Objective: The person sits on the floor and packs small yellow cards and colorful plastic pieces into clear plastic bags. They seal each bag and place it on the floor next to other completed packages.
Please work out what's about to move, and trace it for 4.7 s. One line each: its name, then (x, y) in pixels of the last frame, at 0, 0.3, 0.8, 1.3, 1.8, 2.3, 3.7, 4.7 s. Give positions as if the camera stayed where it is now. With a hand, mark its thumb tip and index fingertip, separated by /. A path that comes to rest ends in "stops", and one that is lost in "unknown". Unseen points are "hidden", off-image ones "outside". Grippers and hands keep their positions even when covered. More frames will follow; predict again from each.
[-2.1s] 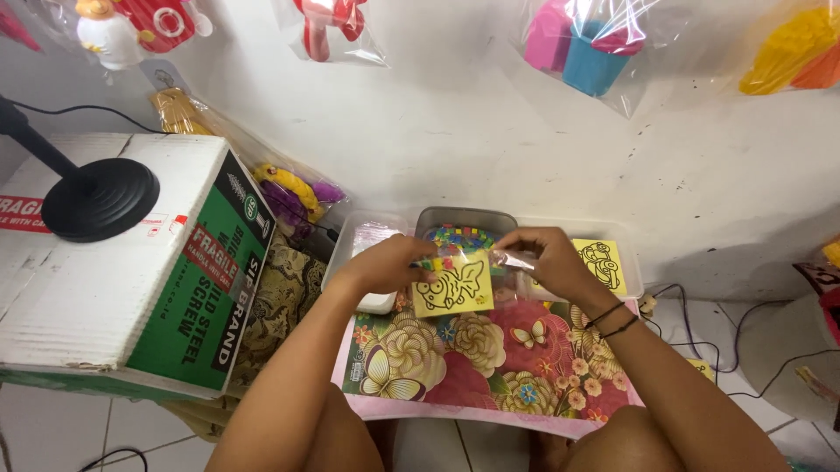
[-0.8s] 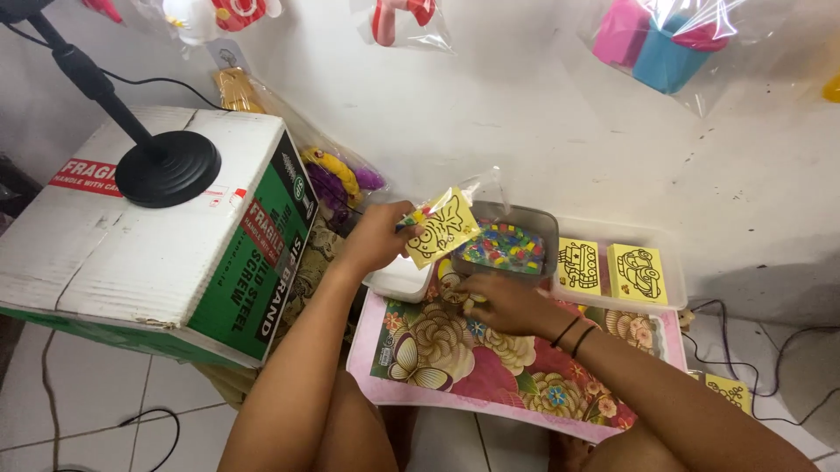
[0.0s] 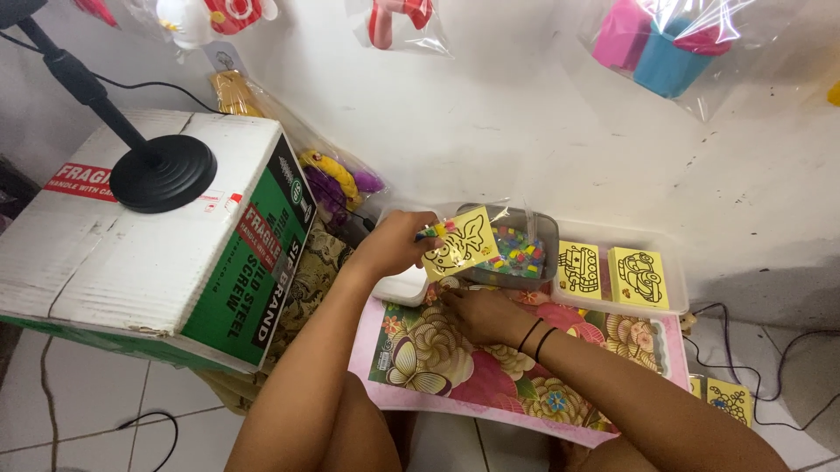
clear bag with yellow fish card and colorful pieces: (461, 243) (461, 243) (457, 247) (455, 256) (449, 260) (449, 257) (459, 262) (503, 295)
thin small stick: hidden hidden (503, 271) (553, 240) hidden hidden (571, 247) hidden
left hand: (435, 244)/(437, 239) (435, 242)/(437, 239) (435, 247)/(434, 240) (432, 253)/(432, 242) (425, 255)/(428, 240) (426, 251)/(428, 239) (435, 258)/(437, 251) (471, 292)/(479, 285)
right hand: (456, 319)/(443, 296) (460, 313)/(457, 307) (504, 286)/(494, 266) (574, 247)/(561, 229) (531, 304)/(528, 296) (511, 320)/(507, 316) (563, 257)/(559, 248) (532, 309)/(520, 269)

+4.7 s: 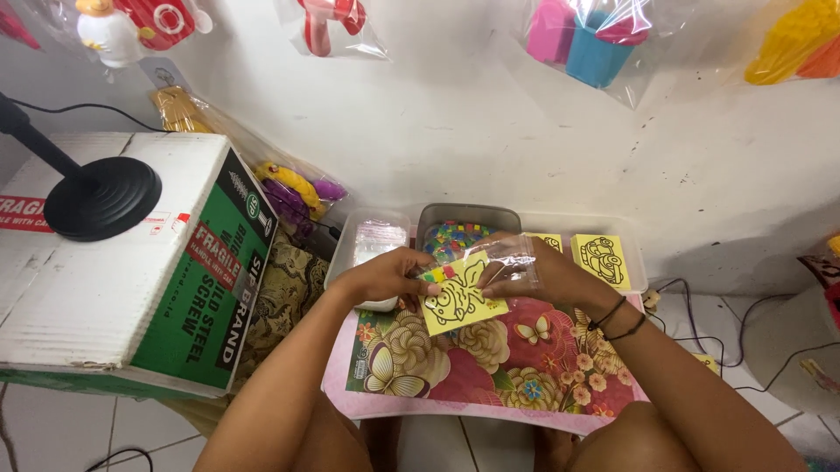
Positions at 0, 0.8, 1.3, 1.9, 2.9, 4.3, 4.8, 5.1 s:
clear bag with yellow fish card and colorful pieces: (463, 290) (464, 286) (462, 289) (465, 289) (460, 288) (464, 240) (462, 250) (462, 250)
left hand: (433, 290)/(441, 283) (435, 284)/(442, 279) (437, 288)/(441, 284) (436, 287)/(443, 280) (433, 286)/(439, 282) (457, 257)/(451, 237) (468, 278)/(456, 240) (468, 278)/(456, 239)
right hand: (489, 301)/(476, 263) (504, 284)/(498, 270) (501, 300)/(493, 283) (485, 281)/(497, 280) (491, 305)/(498, 282) (500, 240)/(495, 239) (495, 247)/(492, 246) (493, 245)/(493, 243)

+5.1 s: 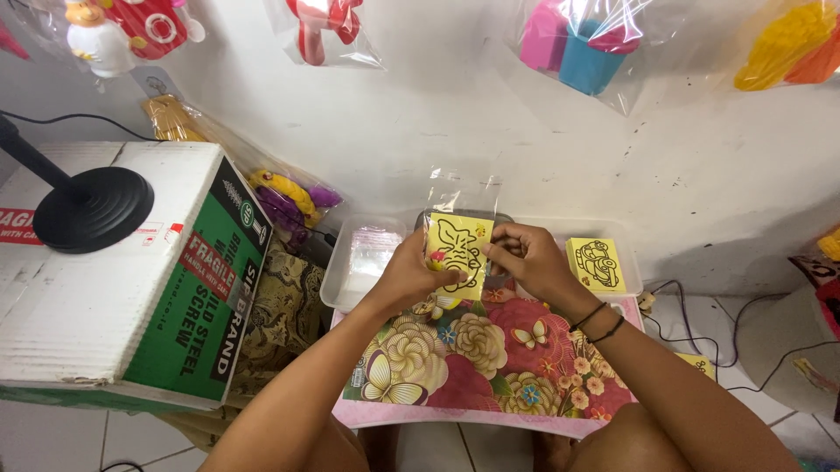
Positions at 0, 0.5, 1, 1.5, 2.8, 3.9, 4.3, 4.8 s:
clear bag with yellow fish card and colorful pieces: (458, 254) (459, 263) (454, 271) (456, 270) (468, 263) (474, 275) stops
left hand: (465, 282)/(453, 244) (442, 245)/(439, 230) (459, 265)/(441, 217) (442, 233)/(436, 211) (433, 245)/(443, 234) (449, 252)/(452, 225) (446, 251)/(452, 250) (438, 248)/(452, 247)
right hand: (489, 249)/(489, 248) (492, 254)/(491, 257) (485, 262)/(483, 265) (486, 262)/(487, 264) (503, 242)/(496, 229) (503, 238)/(497, 231) (502, 238)/(494, 234) (503, 240)/(495, 240)

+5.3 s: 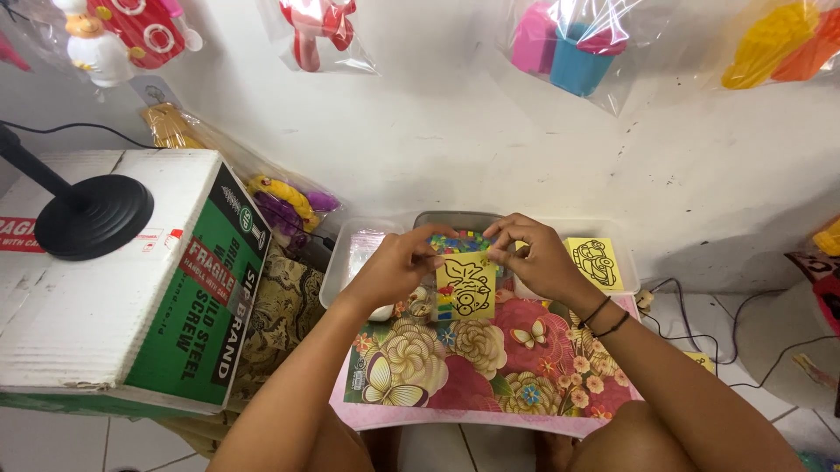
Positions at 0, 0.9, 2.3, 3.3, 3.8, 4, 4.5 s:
clear bag with yellow fish card and colorful pieces: (463, 285) (469, 285) (467, 258) (466, 257) (465, 259) (464, 260) (478, 252)
left hand: (436, 260)/(455, 237) (437, 259)/(449, 242) (442, 275)/(450, 206) (458, 268)/(444, 197) (475, 267)/(440, 183) (458, 219)/(439, 185) (416, 211)/(428, 210)
right hand: (489, 253)/(493, 257) (495, 249)/(495, 259) (495, 249)/(500, 246) (494, 248)/(498, 246) (492, 250)/(497, 248) (492, 249)/(498, 248) (509, 240)/(514, 240)

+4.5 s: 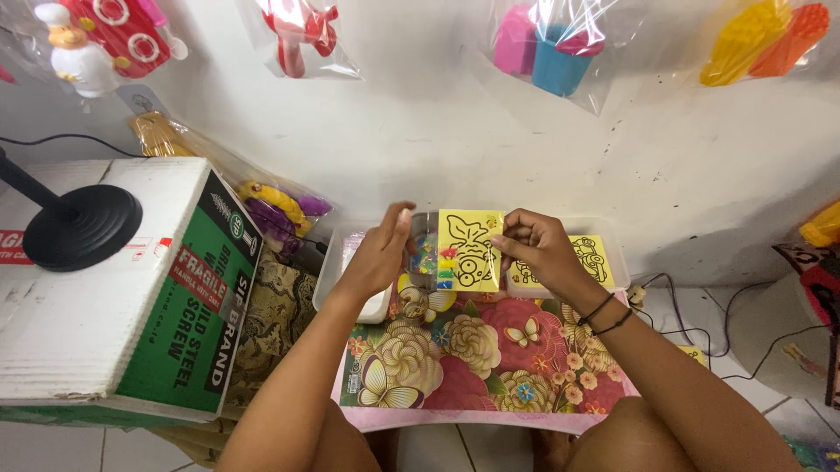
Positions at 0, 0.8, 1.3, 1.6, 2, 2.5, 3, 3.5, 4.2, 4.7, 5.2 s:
clear bag with yellow fish card and colorful pieces: (467, 250) (673, 209) (828, 336) (818, 409) (742, 455) outside outside (697, 470) outside stops
left hand: (404, 212)/(417, 211) (406, 279)/(408, 276) (364, 265)/(365, 268) (351, 266)/(350, 274) (353, 262)/(348, 269) (347, 269)/(346, 271) (349, 271)/(350, 269) (345, 276)/(349, 273) (346, 276)/(353, 272) stops
right hand: (497, 238)/(502, 238) (706, 192)/(704, 197) outside outside/(832, 407) (757, 454)/(755, 454) outside/(725, 471) outside/(672, 453) outside/(675, 453) (618, 464)/(620, 440) outside/(640, 451) outside

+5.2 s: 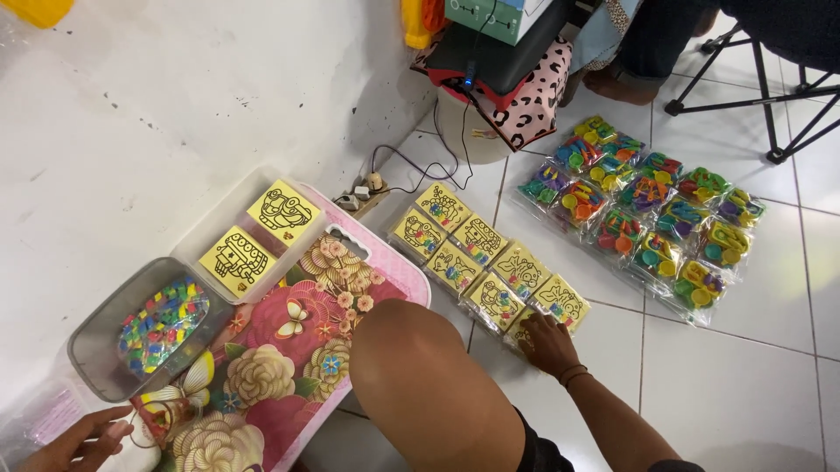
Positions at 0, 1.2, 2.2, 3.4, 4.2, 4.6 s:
empty clear plastic bag: (59, 416) (59, 416) (59, 416) outside (37, 356) (11, 402)
left hand: (116, 438)/(129, 415) outside/(77, 471) (130, 467)/(125, 458) outside (29, 437)/(39, 446) outside
right hand: (523, 341)/(522, 322) (135, 378)/(151, 352) (251, 417)/(256, 387) (94, 455)/(156, 411) (41, 307)/(42, 315) (19, 368)/(17, 383)

